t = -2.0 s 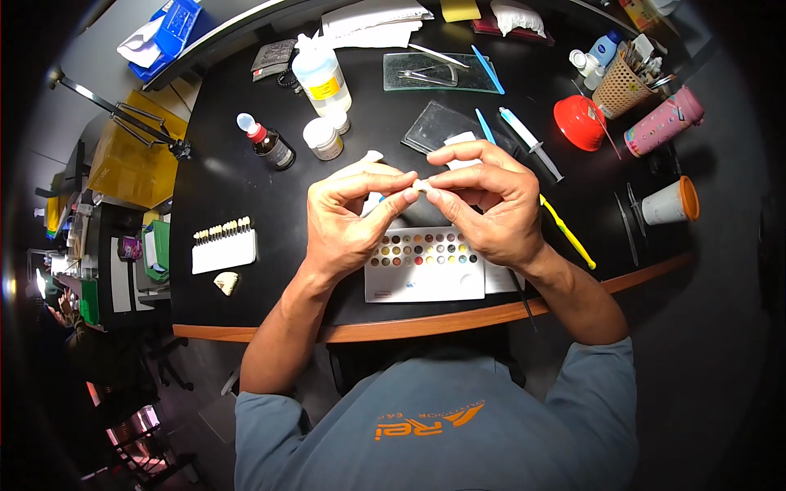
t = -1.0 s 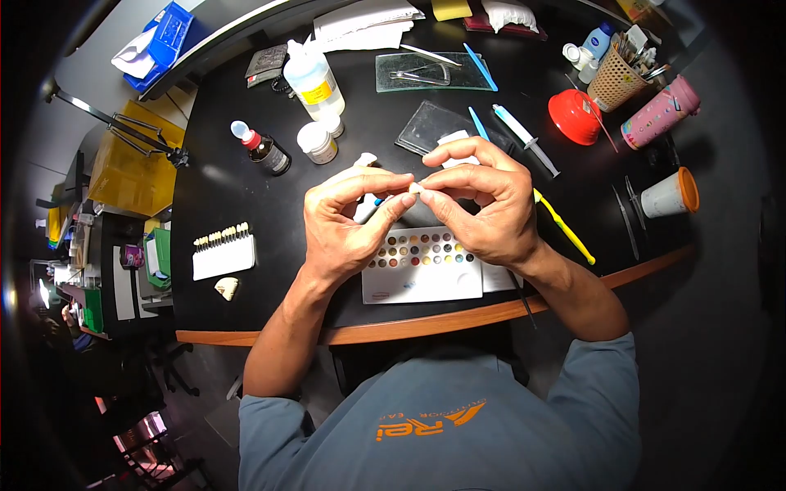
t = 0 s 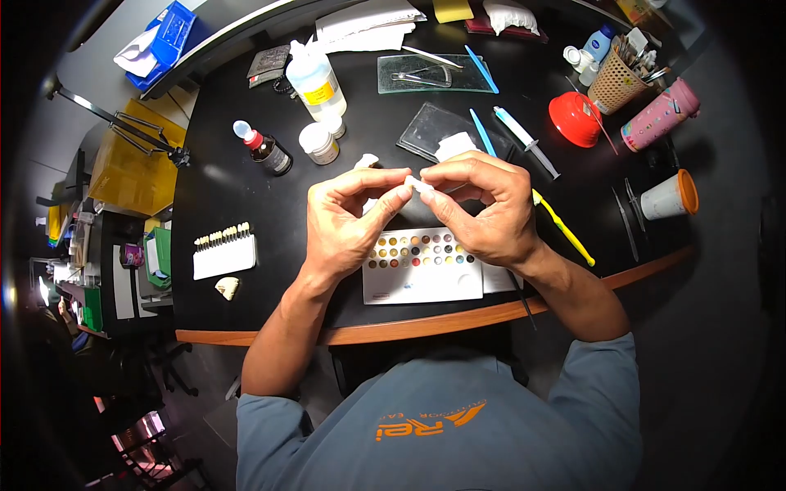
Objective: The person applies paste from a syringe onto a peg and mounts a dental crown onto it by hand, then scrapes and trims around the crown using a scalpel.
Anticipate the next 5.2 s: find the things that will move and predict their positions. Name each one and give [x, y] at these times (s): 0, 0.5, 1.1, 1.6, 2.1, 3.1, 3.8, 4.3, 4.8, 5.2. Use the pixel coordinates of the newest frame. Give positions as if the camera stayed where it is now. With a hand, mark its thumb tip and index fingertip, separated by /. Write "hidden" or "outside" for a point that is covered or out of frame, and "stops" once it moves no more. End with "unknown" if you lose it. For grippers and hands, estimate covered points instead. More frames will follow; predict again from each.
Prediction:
small white dental crown: [424, 188] [417, 181] [396, 181] [375, 169] [381, 172] [374, 158] [377, 159] stops
small white peg: [411, 182] [407, 178] [389, 181] [380, 177] [372, 174] [375, 172] [378, 172] stops
metal scalpel: [626, 225] [626, 225] [626, 225] [626, 225] [621, 221] [439, 174] stops
left hand: [407, 196]/[407, 171] [410, 201]/[415, 181] [383, 186]/[381, 184] [366, 177]/[361, 173] [371, 180]/[373, 170] [360, 176]/[368, 173] [364, 176]/[376, 175] stops
right hand: [428, 196]/[424, 174] [429, 193]/[430, 179] [492, 137]/[502, 131] [693, 138]/[695, 146] [624, 230]/[628, 231] [441, 180]/[432, 158] [443, 185]/[435, 164] stops

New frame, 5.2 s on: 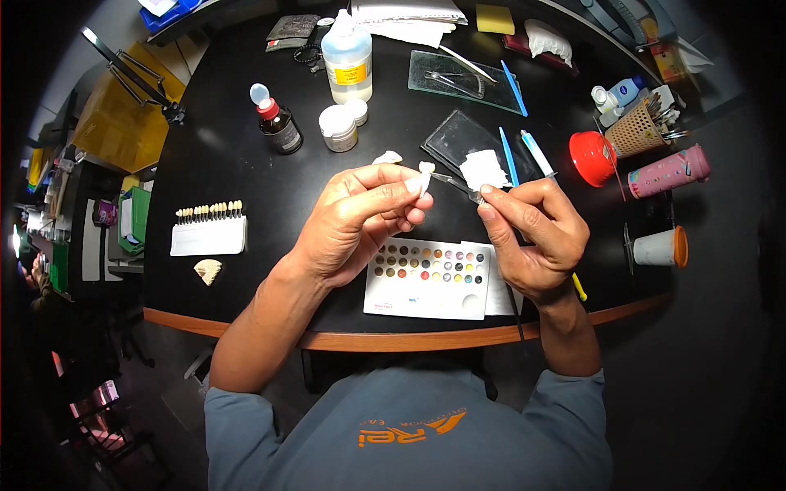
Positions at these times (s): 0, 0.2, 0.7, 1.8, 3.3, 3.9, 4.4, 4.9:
small white dental crown: [426, 167] [426, 167] hidden [421, 162] [455, 206] [439, 178] stops
small white peg: [424, 182] [424, 181] hidden [418, 176] [441, 205] [426, 182] [420, 179] [424, 184]
metal scalpel: [483, 201] [484, 201] [481, 200] [478, 200] [525, 194] [506, 181] [509, 226] [461, 245]
right hand: [481, 209]/[484, 187] [482, 209]/[484, 187] [480, 209]/[482, 187] [478, 208]/[479, 187] [443, 220]/[497, 222] [505, 191]/[505, 149] [503, 217]/[503, 190] [433, 268]/[448, 225]

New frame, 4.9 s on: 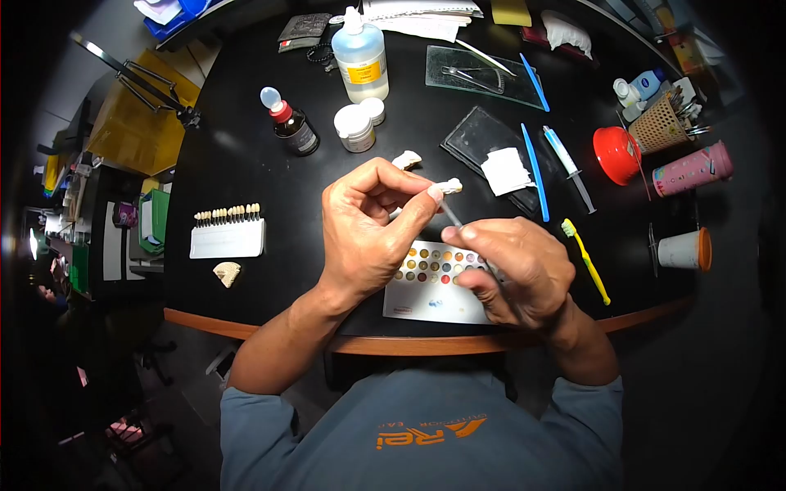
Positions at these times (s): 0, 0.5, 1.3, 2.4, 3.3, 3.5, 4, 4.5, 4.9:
small white dental crown: [453, 185] [449, 182] [461, 196] [461, 200] stops
small white peg: [442, 188] [438, 186] [452, 202] stops
metal scalpel: [480, 252] [489, 273] [503, 269] [499, 270] stops
left hand: [436, 194]/[425, 192] [432, 194]/[422, 193] [441, 216]/[440, 209] [439, 218]/[442, 209] [439, 221]/[444, 211] [439, 221]/[444, 210] [438, 218]/[443, 208] [439, 215]/[442, 202] [441, 215]/[441, 200]
right hand: [451, 277]/[466, 234] [455, 278]/[464, 252] [474, 241]/[490, 238] [471, 243]/[483, 237] [469, 248]/[482, 239] [469, 249]/[480, 238] [475, 246]/[486, 240] [477, 246]/[487, 238] [475, 244]/[481, 241]

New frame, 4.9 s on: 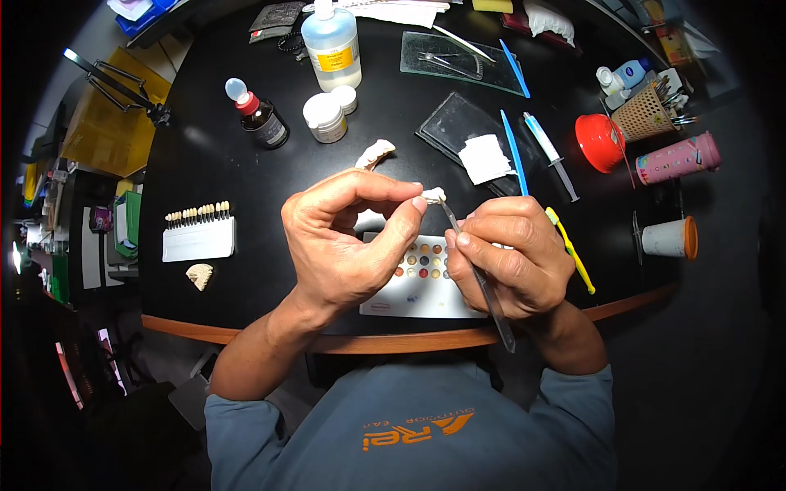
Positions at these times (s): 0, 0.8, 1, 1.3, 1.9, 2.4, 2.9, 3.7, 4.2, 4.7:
metal scalpel: [478, 270] [482, 269] [483, 266] [480, 264] [490, 263] [510, 252] [498, 251] [487, 258] [487, 257] [482, 262]
left hand: [416, 208]/[416, 191] [413, 211]/[418, 196] [411, 213]/[421, 200] [412, 216]/[423, 202] [416, 208]/[419, 193] [413, 188]/[420, 181] stops
right hand: [454, 237]/[460, 235] [456, 240]/[467, 236] [457, 237]/[468, 232] [454, 234]/[466, 232] [458, 231]/[475, 230] [471, 213]/[486, 206] [464, 217]/[476, 211] [453, 229]/[463, 226] [457, 230]/[465, 228] [451, 231]/[458, 230]

